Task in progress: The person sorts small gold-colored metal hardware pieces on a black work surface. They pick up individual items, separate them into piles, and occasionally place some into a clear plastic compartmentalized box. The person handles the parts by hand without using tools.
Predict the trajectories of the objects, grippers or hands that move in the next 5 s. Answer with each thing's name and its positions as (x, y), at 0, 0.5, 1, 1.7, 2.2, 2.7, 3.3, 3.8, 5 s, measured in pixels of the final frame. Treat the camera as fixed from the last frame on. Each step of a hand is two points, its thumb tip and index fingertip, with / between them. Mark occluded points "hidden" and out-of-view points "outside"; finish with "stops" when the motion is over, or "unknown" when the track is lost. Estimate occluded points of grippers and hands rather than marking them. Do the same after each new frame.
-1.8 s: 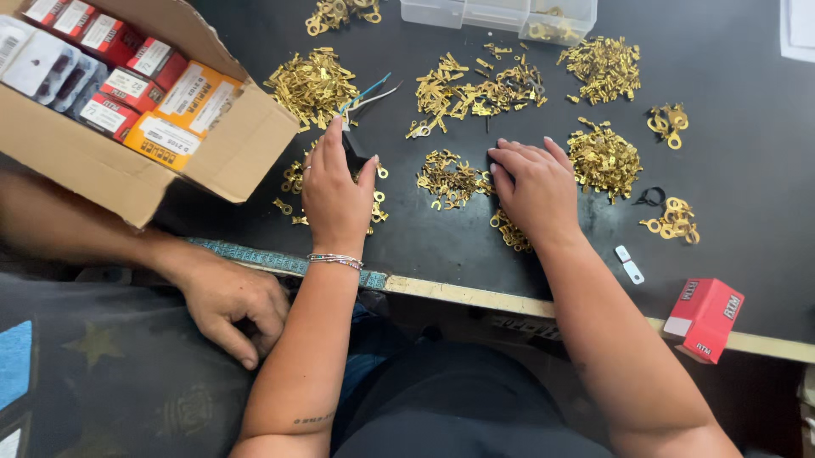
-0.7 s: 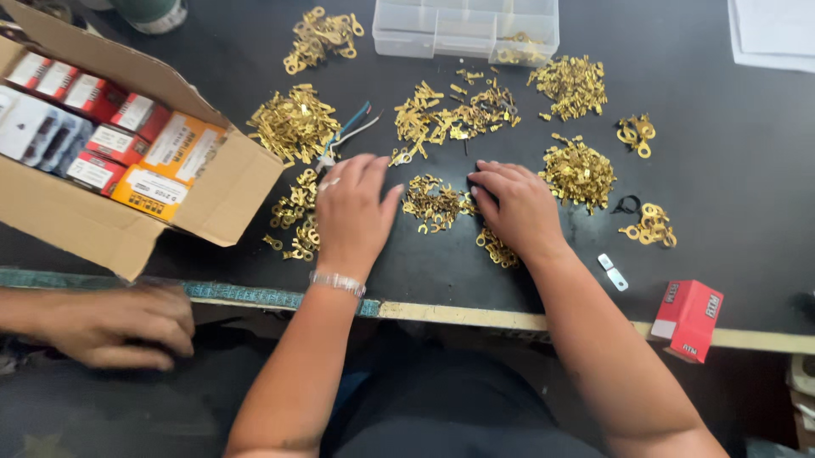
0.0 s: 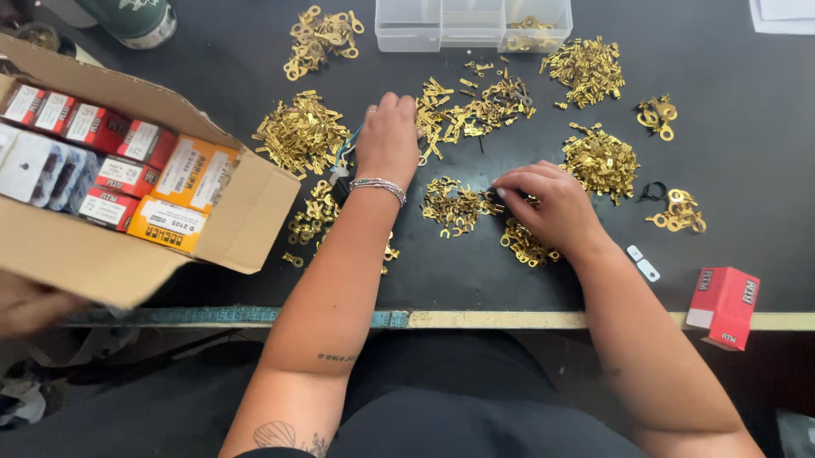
gold spade terminal: hidden (411, 121) (427, 128) (463, 159) (317, 90) hidden hidden hidden hidden
left hand: (419, 132)/(408, 120) (413, 124)/(405, 127) (430, 133)/(430, 128) (463, 159)/(457, 158) (313, 100)/(308, 101) (308, 116)/(305, 123) (375, 98)/(380, 80) (414, 130)/(406, 122) (424, 129)/(420, 131)
right hand: (501, 191)/(499, 188) (493, 203)/(489, 197) (478, 156)/(474, 129) (474, 162)/(476, 156) (483, 152)/(477, 137) (477, 135)/(479, 107) (474, 142)/(473, 126) (467, 128)/(468, 113) (452, 117)/(453, 110)

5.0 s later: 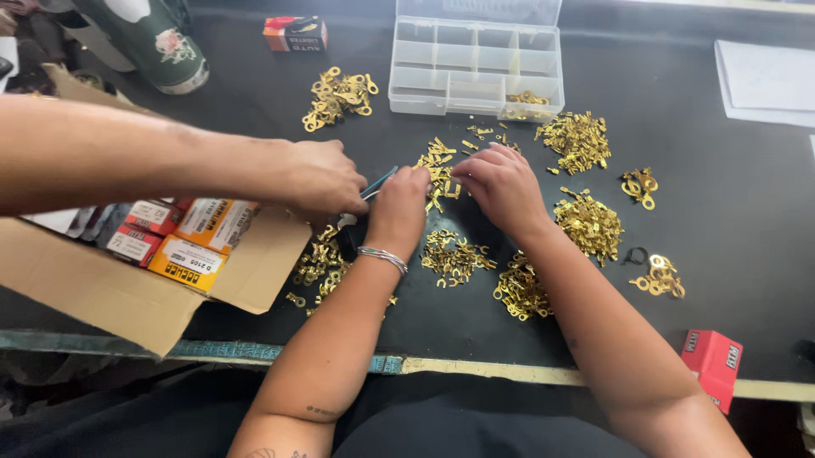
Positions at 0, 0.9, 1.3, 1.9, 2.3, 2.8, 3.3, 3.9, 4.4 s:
gold spade terminal: hidden hidden hidden hidden hidden hidden (461, 195) (329, 140) hidden
left hand: (429, 187)/(425, 188) (419, 196)/(420, 201) (417, 183)/(411, 183) (347, 161)/(346, 153) (417, 206)/(413, 205) (337, 167)/(333, 157) (463, 216)/(465, 194) (338, 159)/(329, 160) (456, 214)/(457, 195)
right hand: (456, 180)/(457, 174) (344, 167)/(338, 154) (412, 141)/(408, 131) (458, 216)/(459, 204) (450, 219)/(451, 208) (454, 210)/(460, 205) (467, 192)/(467, 190) (457, 202)/(457, 188) (460, 196)/(460, 190)

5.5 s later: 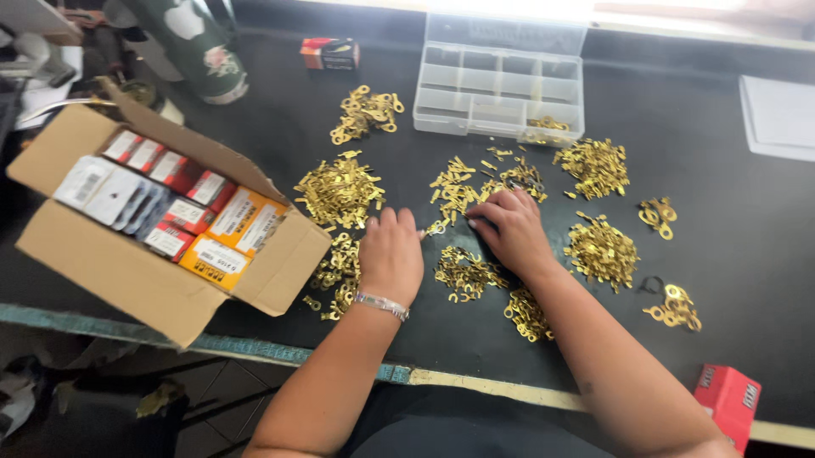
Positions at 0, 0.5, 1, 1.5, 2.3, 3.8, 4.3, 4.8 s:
gold spade terminal: hidden hidden hidden hidden hidden hidden (431, 188) (351, 152)
pile of gold ring terminals: (339, 272) (339, 272) (380, 288) (368, 294) (380, 289) stops
left hand: (422, 236)/(405, 227) (369, 217)/(363, 202) (393, 276)/(364, 246) (372, 290)/(337, 247) (386, 237)/(339, 212) (444, 218)/(444, 196) (430, 185)/(427, 186) (355, 170)/(352, 167)
right hand: (471, 224)/(471, 214) (471, 224)/(471, 215) (442, 245)/(432, 225) (356, 283)/(345, 247) (394, 238)/(385, 209) (470, 212)/(474, 207) (472, 201)/(475, 198) (470, 202)/(474, 199)

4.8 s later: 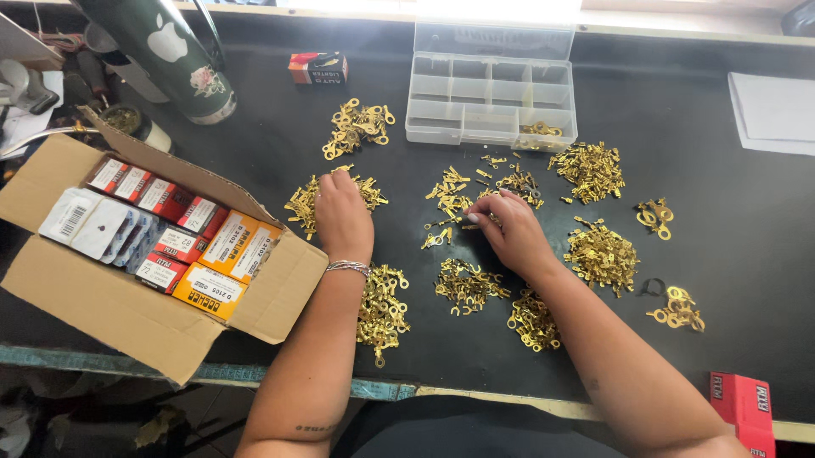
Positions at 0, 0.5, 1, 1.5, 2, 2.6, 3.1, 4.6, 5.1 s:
left hand: (350, 187)/(346, 184) (450, 222)/(448, 220) (441, 228)/(440, 214) (407, 194)/(402, 194) (357, 178)/(351, 182) (405, 200)/(395, 200) (442, 215)/(440, 203) (425, 228)/(432, 211) (422, 237)/(415, 235)
right hand: (467, 215)/(471, 211) (465, 216)/(465, 215) (466, 234)/(472, 226) (465, 225)/(470, 218) (465, 226)/(470, 215) (463, 226)/(466, 219) (466, 226)/(464, 217) (446, 246)/(447, 240) (439, 246)/(450, 241)

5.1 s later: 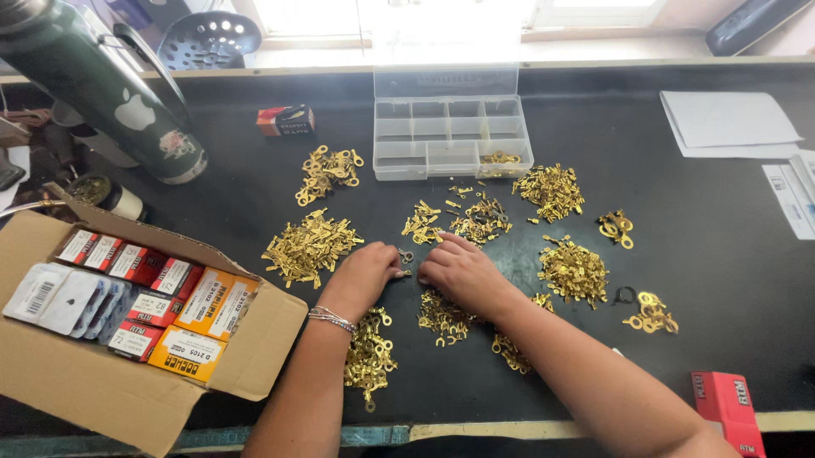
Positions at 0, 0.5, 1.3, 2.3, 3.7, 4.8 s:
left hand: (400, 271)/(393, 270) (365, 231)/(353, 225) (336, 228)/(343, 223) (392, 233)/(398, 230) (370, 224)/(374, 216) (337, 238)/(343, 239)
right hand: (417, 279)/(427, 273) (438, 258)/(439, 255) (462, 238)/(461, 224) (446, 254)/(447, 246) (448, 251)/(445, 239) (465, 245)/(464, 230)

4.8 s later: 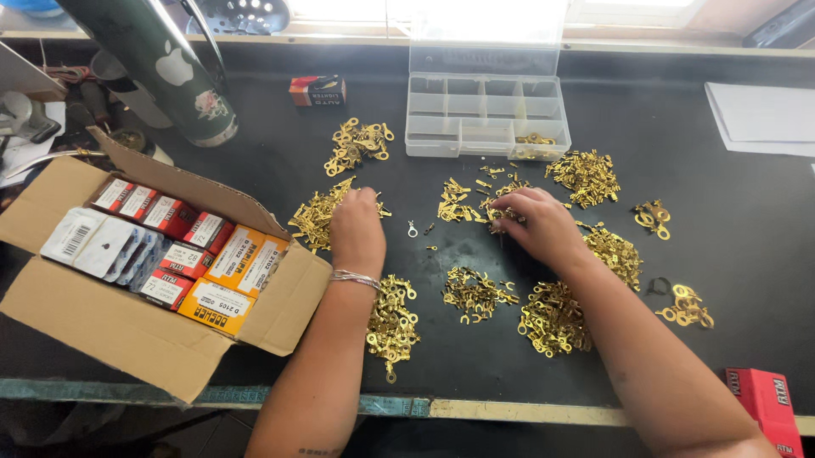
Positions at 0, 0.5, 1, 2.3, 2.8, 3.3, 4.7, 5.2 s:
left hand: (366, 208)/(371, 209) (457, 239)/(449, 207) (443, 231)/(445, 212) (412, 202)/(407, 182) (437, 228)/(440, 206) (469, 236)/(470, 229) (440, 220)/(436, 220) (424, 211)/(421, 210)
right hand: (497, 223)/(497, 207) (482, 236)/(480, 218) (481, 237)/(481, 221) (483, 235)/(488, 228) (492, 222)/(494, 215) (476, 232)/(480, 224) (475, 241)/(477, 218) (477, 236)/(480, 215)

